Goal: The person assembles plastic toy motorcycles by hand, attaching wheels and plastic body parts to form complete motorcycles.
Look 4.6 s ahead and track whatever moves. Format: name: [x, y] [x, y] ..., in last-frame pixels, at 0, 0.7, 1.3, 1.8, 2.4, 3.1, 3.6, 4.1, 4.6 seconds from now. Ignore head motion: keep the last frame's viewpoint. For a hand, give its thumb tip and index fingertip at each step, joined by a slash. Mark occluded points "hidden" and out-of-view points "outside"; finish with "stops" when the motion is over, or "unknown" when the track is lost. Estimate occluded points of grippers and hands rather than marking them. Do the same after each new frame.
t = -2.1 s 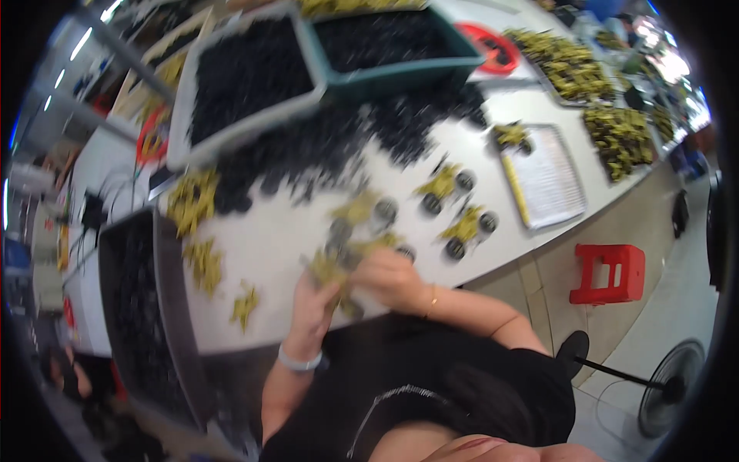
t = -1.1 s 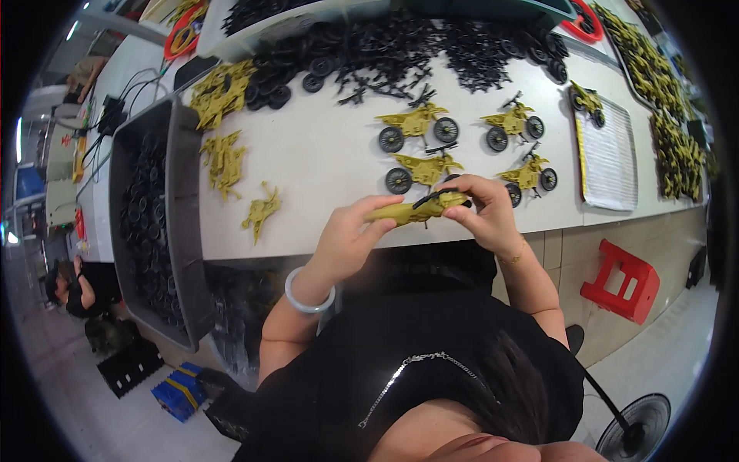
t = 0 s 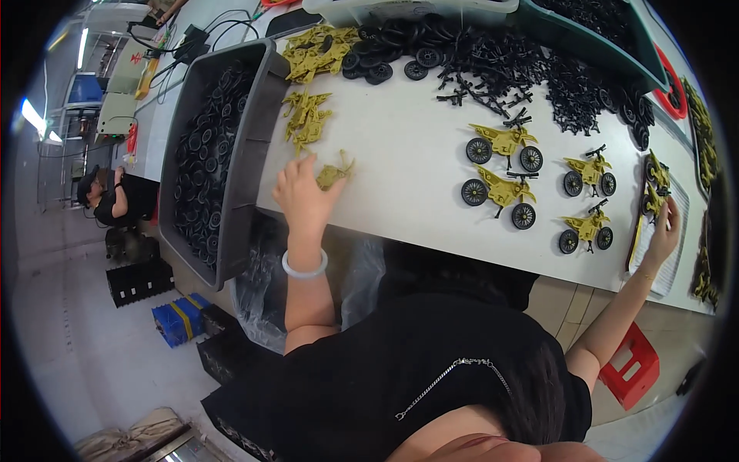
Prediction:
yellow toy motorcycle: [501, 192] [501, 192] [496, 199] [501, 203] [483, 215] [482, 228] [499, 240] [516, 252] [653, 230]
yellow plastic motorcycle body half: [333, 174] [417, 184] [485, 204] [498, 206] [477, 217] [473, 228] [488, 246] [504, 258] hidden
left hand: [334, 177]/[319, 158] [406, 218]/[410, 197] [454, 218]/[470, 191] [480, 218]/[498, 194] [476, 233]/[475, 196] [475, 236]/[477, 222] [476, 255]/[480, 222] [480, 260]/[481, 239] [466, 261]/[478, 241]
right hand: [663, 206]/[666, 199] [507, 222]/[525, 197] [490, 232]/[504, 227] [492, 232]/[498, 231] [495, 247]/[499, 239] [494, 260]/[497, 241] [499, 252]/[504, 231] [518, 261]/[523, 244] [666, 238]/[661, 230]

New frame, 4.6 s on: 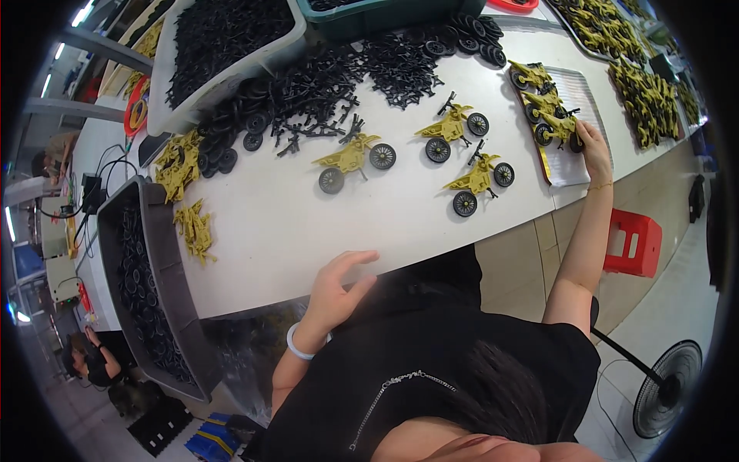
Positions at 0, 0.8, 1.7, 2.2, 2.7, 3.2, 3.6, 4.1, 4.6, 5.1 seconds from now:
yellow toy motorcycle: [558, 126] [553, 125] [561, 116] [542, 100] [546, 111] stops
yellow toy motorcycle: [351, 156] [351, 156] [351, 156] [351, 156] [351, 156] [347, 155] [356, 205] [355, 206] [357, 207] [351, 225]
yellow plastic motorcycle body half: hidden hidden hidden [199, 227] [274, 238] [282, 235] [279, 256] [352, 213] [355, 212] [352, 228]
right hand: [578, 122]/[568, 119] [557, 102]/[554, 92] [570, 123]/[571, 110] [552, 123]/[551, 111] [409, 201]/[404, 188] [369, 176]/[379, 173] [381, 226]/[386, 226] [376, 236]/[384, 236] [377, 237]/[381, 235] [380, 246]/[380, 240]

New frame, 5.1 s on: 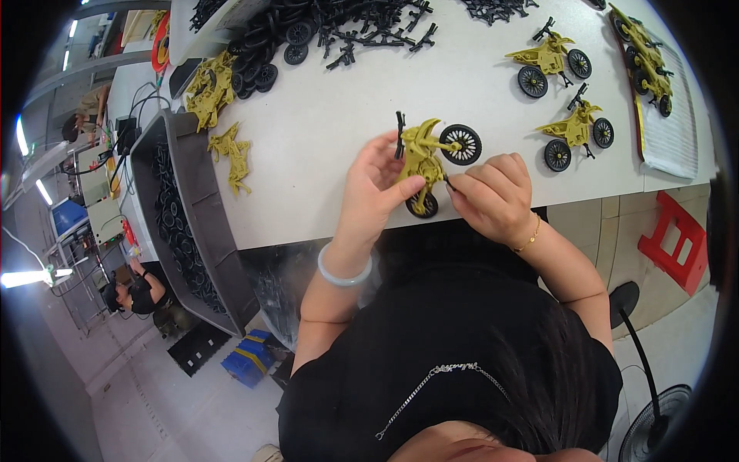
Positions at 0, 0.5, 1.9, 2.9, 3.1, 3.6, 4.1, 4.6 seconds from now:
yellow toy motorcycle: [423, 157] [416, 180] [446, 196] [647, 103] [654, 109] stops
yellow toy motorcycle: [546, 58] [546, 58] [546, 58] [546, 58] [546, 58] [546, 58] [548, 60] [447, 139]
yellow plastic motorcycle body half: [421, 161] [414, 183] [444, 203] hidden hidden hidden hidden hidden
yellow plastic motorcycle body half: hidden hidden [231, 174] [231, 174] [231, 174] [238, 164] [340, 160] [330, 176]
left hand: [422, 176]/[407, 141] [427, 193]/[425, 165] [424, 220]/[416, 181] [440, 220]/[445, 194] [456, 216]/[458, 195] [253, 172]/[233, 163] [325, 164]/[319, 146] [333, 194]/[336, 167]
right hand: [454, 187]/[457, 182] [457, 201]/[450, 190] [475, 212]/[470, 171] [664, 113]/[660, 102] [673, 123]/[669, 113] [663, 131]/[668, 120] [565, 85]/[572, 83] [475, 161]/[486, 166]

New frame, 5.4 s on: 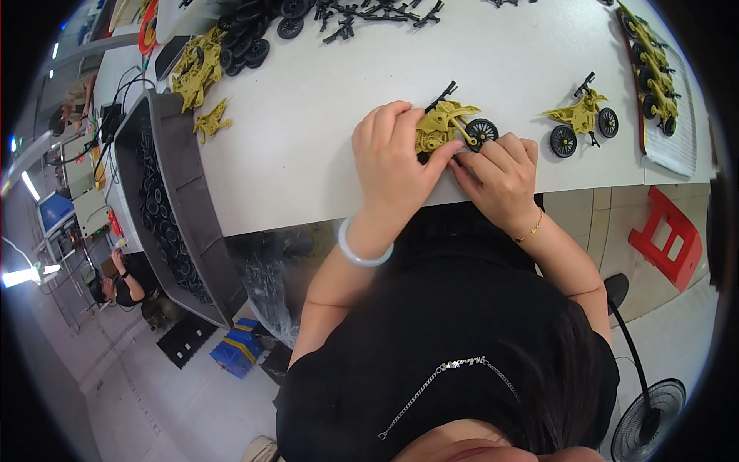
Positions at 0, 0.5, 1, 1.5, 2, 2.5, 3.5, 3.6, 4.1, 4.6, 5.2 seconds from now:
yellow toy motorcycle: [445, 125] [444, 127] [442, 132] [433, 157] [432, 164] [443, 186] [491, 191] [510, 189] [654, 116] [666, 116] [667, 135]
yellow plastic motorcycle body half: [438, 131] [446, 131] [445, 134] [438, 159] [435, 166] [446, 195] [497, 199] [521, 196] hidden hidden hidden
yellow plastic motorcycle body half: [211, 120] [211, 120] [211, 120] [211, 120] [211, 120] [211, 120] [211, 120] [211, 120] [211, 120] [221, 116] [302, 130]
left hand: [446, 145]/[418, 114] [432, 159]/[425, 133] [432, 159]/[422, 135] [437, 185]/[431, 144] [432, 185]/[431, 156] [450, 201]/[435, 173] [437, 213]/[436, 182] [449, 213]/[443, 174] [427, 200]/[429, 171] [227, 130]/[217, 107] [296, 127]/[254, 118]
right hand: [458, 163]/[466, 164] [457, 165]/[463, 163] [457, 165]/[463, 164] [467, 189]/[470, 177] [462, 205]/[461, 193] [469, 213]/[489, 152] [500, 202]/[505, 173] [529, 184]/[533, 158] [674, 134]/[671, 124] [660, 142]/[665, 129] [575, 138]/[584, 141]

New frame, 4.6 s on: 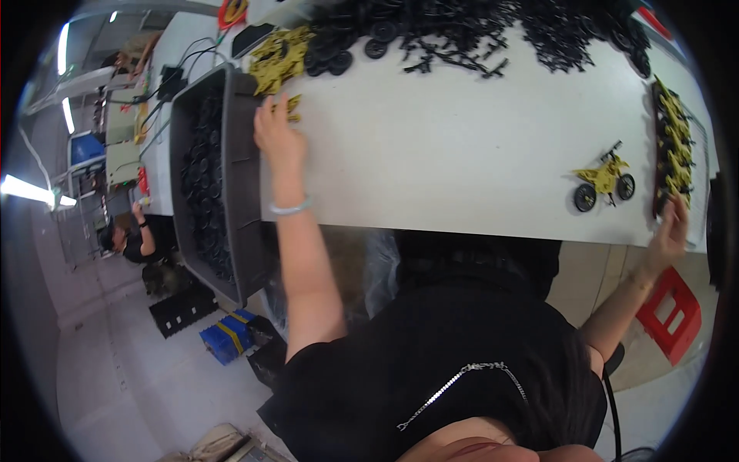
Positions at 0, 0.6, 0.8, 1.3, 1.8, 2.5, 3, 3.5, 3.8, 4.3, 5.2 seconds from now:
yellow toy motorcycle: [677, 182] [674, 201] stops
yellow toy motorcycle: [603, 178] [590, 170] [556, 159] [513, 158] [520, 160] [516, 159] [509, 171] [498, 193] [499, 193] [499, 194] [496, 202]
yellow plastic motorcycle body half: [288, 110] [369, 141] [370, 149] [426, 143] [523, 160] [526, 159] [524, 173] [518, 191] [522, 192] [522, 192] [515, 199]
left hand: [288, 124]/[285, 100] [358, 139]/[321, 120] [341, 145]/[306, 118] [400, 173]/[400, 142] [491, 177]/[503, 154] [488, 175]/[504, 163] [488, 188]/[486, 152] [491, 213]/[492, 186] [489, 208]/[491, 188] [491, 208]/[495, 191] [491, 221]/[495, 205]
right hand: [669, 207]/[676, 196] [592, 196]/[600, 199] [562, 186]/[570, 192] [512, 194]/[518, 195] [516, 196]/[520, 197] [514, 195]/[518, 196] [521, 202]/[524, 200] [508, 226]/[513, 214] [506, 232]/[509, 217] [508, 231]/[515, 216] [501, 241]/[510, 231]

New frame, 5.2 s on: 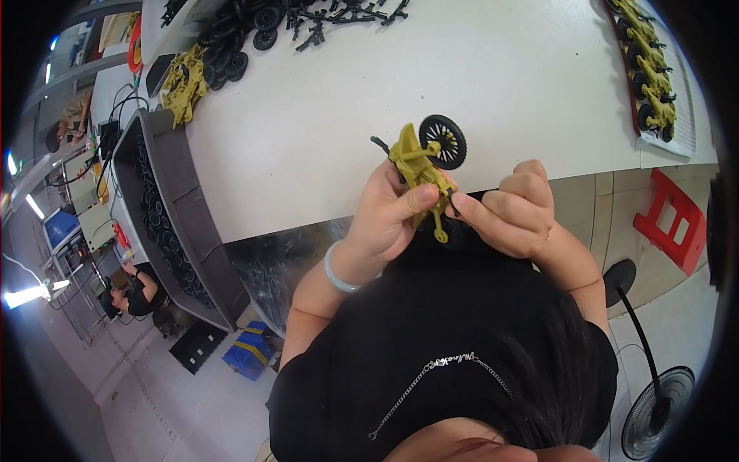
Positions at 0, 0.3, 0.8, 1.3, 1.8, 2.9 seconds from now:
yellow toy motorcycle: [419, 171] [431, 179] [471, 176] [652, 137] hidden hidden
yellow plastic motorcycle body half: [417, 173] [430, 187] [471, 183] hidden hidden hidden
left hand: [431, 189]/[437, 166] [450, 202]/[434, 167] [437, 201]/[433, 167] [459, 202]/[455, 157] [463, 195]/[465, 173] [355, 237]/[347, 256]
right hand: [456, 206]/[462, 194] [474, 202]/[491, 164] [500, 186]/[494, 154] [673, 150]/[670, 131] unknown

